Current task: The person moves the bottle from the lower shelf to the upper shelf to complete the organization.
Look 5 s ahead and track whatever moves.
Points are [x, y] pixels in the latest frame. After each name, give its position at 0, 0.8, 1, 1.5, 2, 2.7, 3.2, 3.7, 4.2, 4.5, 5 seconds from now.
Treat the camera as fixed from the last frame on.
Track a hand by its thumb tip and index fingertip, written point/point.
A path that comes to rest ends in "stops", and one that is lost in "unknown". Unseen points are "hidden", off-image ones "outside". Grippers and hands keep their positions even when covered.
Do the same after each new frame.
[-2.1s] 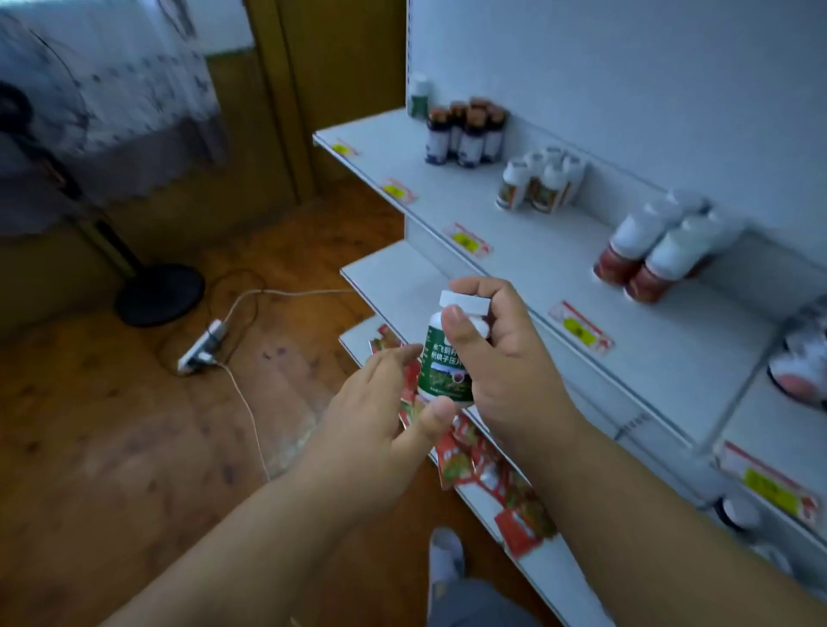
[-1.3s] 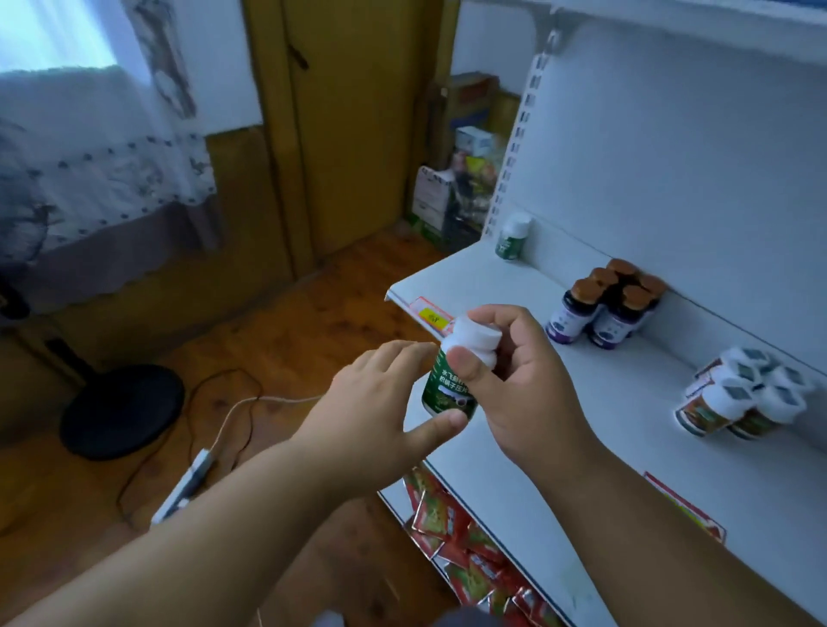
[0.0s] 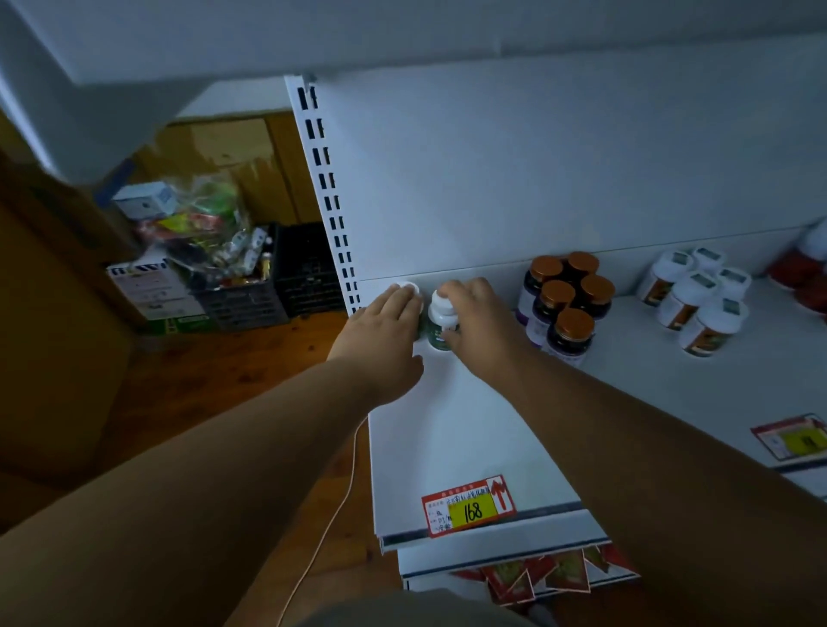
left hand: [424, 350]/[418, 283] [587, 436]/[575, 370] outside/[825, 436] outside outside outside outside outside outside outside outside
right hand: [447, 333]/[441, 296] [638, 368]/[659, 313] outside outside outside outside outside outside outside outside outside

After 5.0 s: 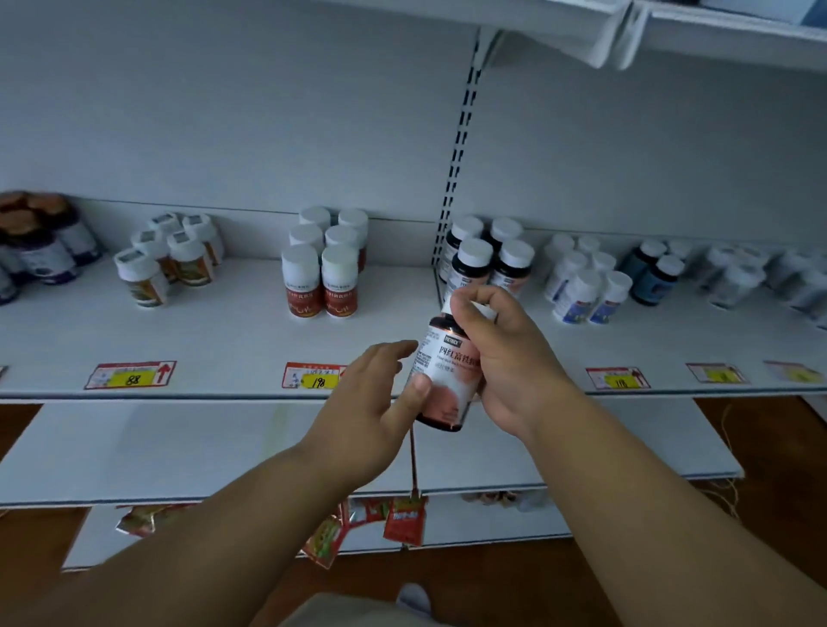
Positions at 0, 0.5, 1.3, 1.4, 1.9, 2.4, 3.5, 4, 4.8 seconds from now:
dark bottle with white and pink label: [451, 366] [484, 315] [473, 303] stops
white bottle with green label: [547, 443] [547, 443] [547, 443] [547, 443] [547, 443] [547, 443] [652, 495] [405, 521] outside
left hand: [424, 372]/[418, 341] [482, 357]/[450, 313] [471, 348]/[440, 303] [468, 362]/[446, 320] [566, 480]/[564, 430] [546, 495]/[546, 456] [644, 503]/[610, 476] [385, 601]/[365, 476] outside
right hand: [448, 298]/[452, 301] [463, 294]/[478, 268] [478, 311]/[495, 285] [489, 334]/[505, 307] [593, 437]/[603, 411] [567, 476]/[578, 463] [669, 470]/[653, 460] [396, 469]/[385, 434] outside

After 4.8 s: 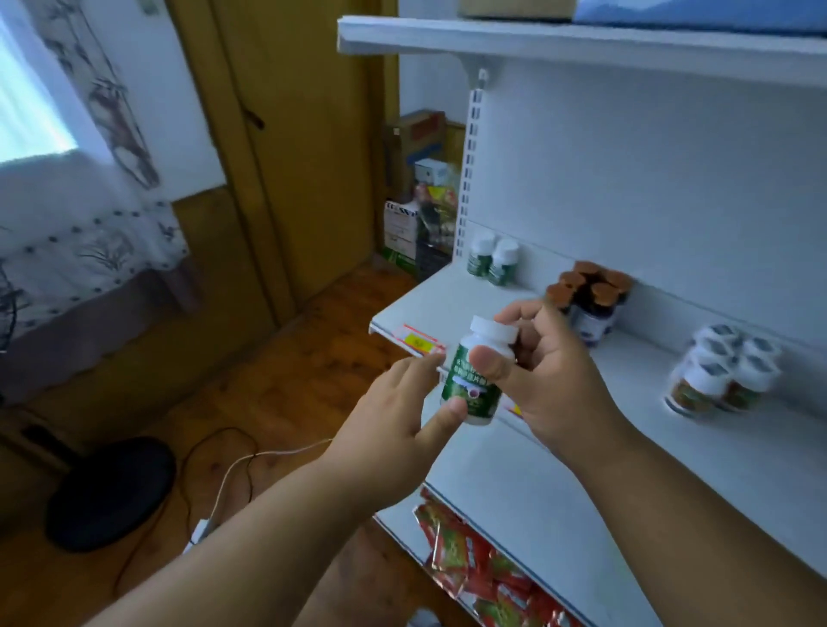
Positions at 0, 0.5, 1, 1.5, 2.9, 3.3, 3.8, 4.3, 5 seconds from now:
white bottle with green label: [477, 371] [442, 269] [462, 261] [462, 254] hidden hidden hidden hidden hidden
left hand: [469, 395]/[451, 353] [444, 306]/[443, 282] [453, 299]/[460, 268] [448, 293]/[456, 262] unknown
right hand: [476, 349]/[492, 322] [441, 267]/[454, 249] [459, 267]/[470, 254] [453, 266]/[472, 253] unknown

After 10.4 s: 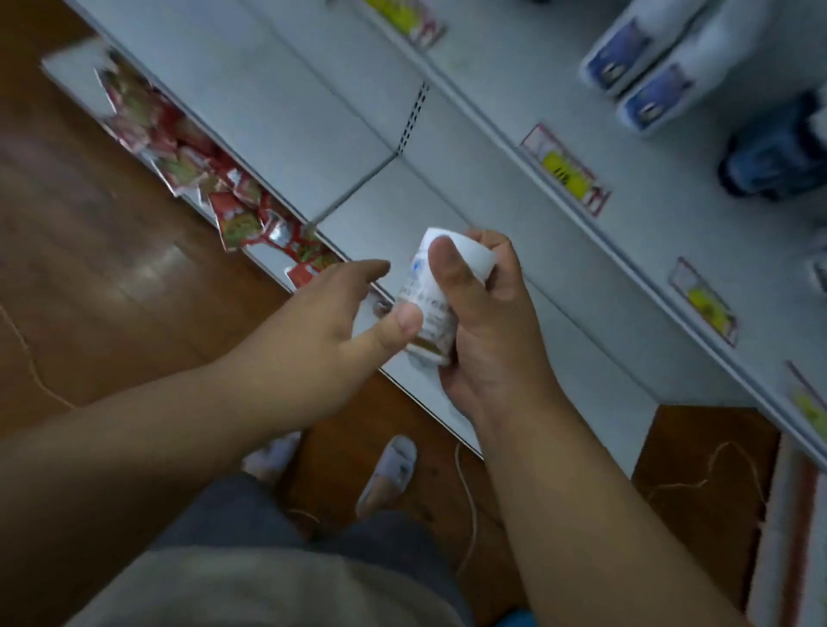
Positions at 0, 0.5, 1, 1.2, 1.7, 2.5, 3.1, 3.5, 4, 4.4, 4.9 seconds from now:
white bottle with white and gold label: [442, 296] outside outside outside outside outside stops
white bottle with green label: [501, 357] [501, 357] [501, 357] [501, 357] [501, 357] [501, 357] [501, 357] [498, 350] [466, 375] outside hidden

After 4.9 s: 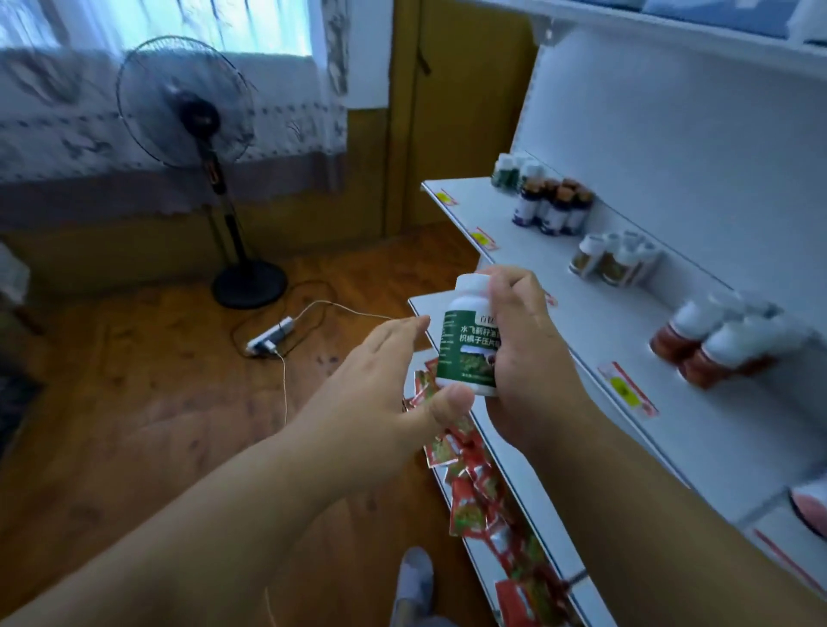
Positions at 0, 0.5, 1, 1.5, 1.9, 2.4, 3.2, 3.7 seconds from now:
white bottle with green label: [470, 336] [390, 171] [444, 135] [492, 153] [509, 168] [500, 141] hidden hidden
left hand: [476, 395]/[433, 305] [398, 188]/[385, 176] [438, 147]/[447, 146] [480, 170]/[495, 156] [493, 171]/[515, 151] [474, 169]/[500, 156] [467, 370]/[527, 384] outside
right hand: [489, 274]/[475, 281] [391, 140]/[398, 147] [451, 117]/[460, 124] [496, 148]/[508, 146] [511, 173]/[524, 169] [496, 154]/[516, 149] [521, 384]/[556, 406] outside

